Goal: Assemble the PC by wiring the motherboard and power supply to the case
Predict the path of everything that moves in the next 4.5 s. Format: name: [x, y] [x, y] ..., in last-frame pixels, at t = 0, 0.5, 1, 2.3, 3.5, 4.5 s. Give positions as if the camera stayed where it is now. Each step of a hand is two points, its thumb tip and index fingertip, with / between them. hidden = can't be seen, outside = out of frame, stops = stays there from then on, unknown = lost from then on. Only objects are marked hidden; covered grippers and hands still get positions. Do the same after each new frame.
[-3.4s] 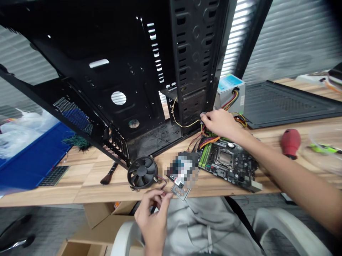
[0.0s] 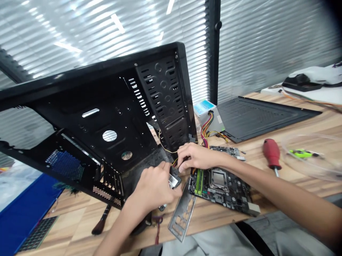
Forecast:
black SSD with label: [172, 181] [171, 181] [171, 181] [174, 186] [195, 202] [176, 194]
black and green motherboard: [220, 182] [220, 182] [220, 182] [219, 177] [226, 178] hidden
left hand: [177, 181]/[170, 174] [175, 182]/[169, 175] [174, 181]/[176, 166] [181, 181]/[173, 165] [194, 198]/[199, 180] [166, 190]/[162, 176]
right hand: [178, 172]/[180, 171] [179, 171]/[179, 170] [176, 174]/[177, 172] [243, 164]/[243, 162] [231, 164]/[229, 164] unknown

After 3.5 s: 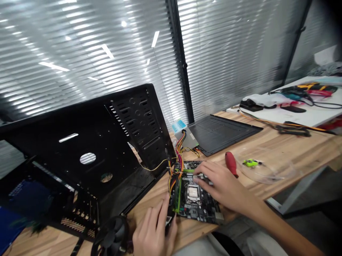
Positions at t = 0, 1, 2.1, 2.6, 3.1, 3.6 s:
black SSD with label: [169, 220] [152, 214] [147, 216] stops
black and green motherboard: [195, 192] hidden [196, 191] [187, 196] [186, 198] [185, 198]
left hand: [169, 217]/[168, 197] [140, 211]/[138, 197] unknown

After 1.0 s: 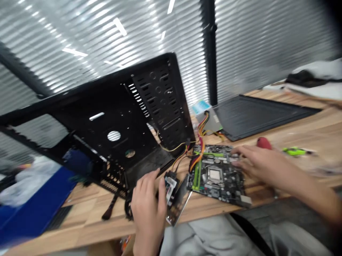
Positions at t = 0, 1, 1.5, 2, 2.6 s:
black and green motherboard: hidden [214, 172] [205, 176] stops

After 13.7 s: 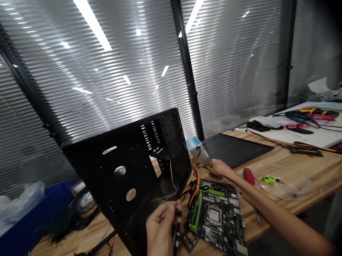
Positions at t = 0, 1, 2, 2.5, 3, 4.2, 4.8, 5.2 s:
thin yellow case wires: [172, 196] [169, 173] [174, 175] [173, 174] [174, 174] [172, 175] [172, 176] [173, 179]
multicolored power supply cables: [196, 174] [190, 169] [186, 170] [183, 168] [188, 165] [188, 168] [188, 171] [187, 172]
left hand: [175, 203]/[178, 206] [179, 172]/[180, 173] [182, 176]/[188, 180] [178, 172]/[184, 182] [179, 173]/[184, 180] [179, 175]/[183, 183] [180, 176]/[182, 186] [184, 178]/[185, 189]
right hand: [208, 169]/[210, 170] [190, 175]/[187, 170] [189, 184]/[189, 182] [211, 140]/[216, 134] [200, 146]/[200, 143] [207, 143]/[204, 145] [209, 144]/[209, 140] [193, 185]/[189, 184]

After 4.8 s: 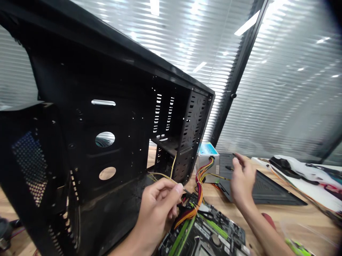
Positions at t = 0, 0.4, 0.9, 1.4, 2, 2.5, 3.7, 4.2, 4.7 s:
left hand: [185, 184]/[180, 198] [189, 190]/[182, 205] [192, 190]/[190, 202] [174, 179]/[173, 192] [174, 179]/[173, 187] [173, 177]/[172, 186] [177, 182]/[175, 190] stops
right hand: [234, 159]/[233, 154] [195, 204]/[192, 202] [194, 195]/[196, 203] [207, 167]/[209, 180] [200, 180]/[200, 177] [196, 174]/[199, 173] [207, 186]/[205, 180] [204, 176]/[198, 169] [209, 171]/[207, 164]

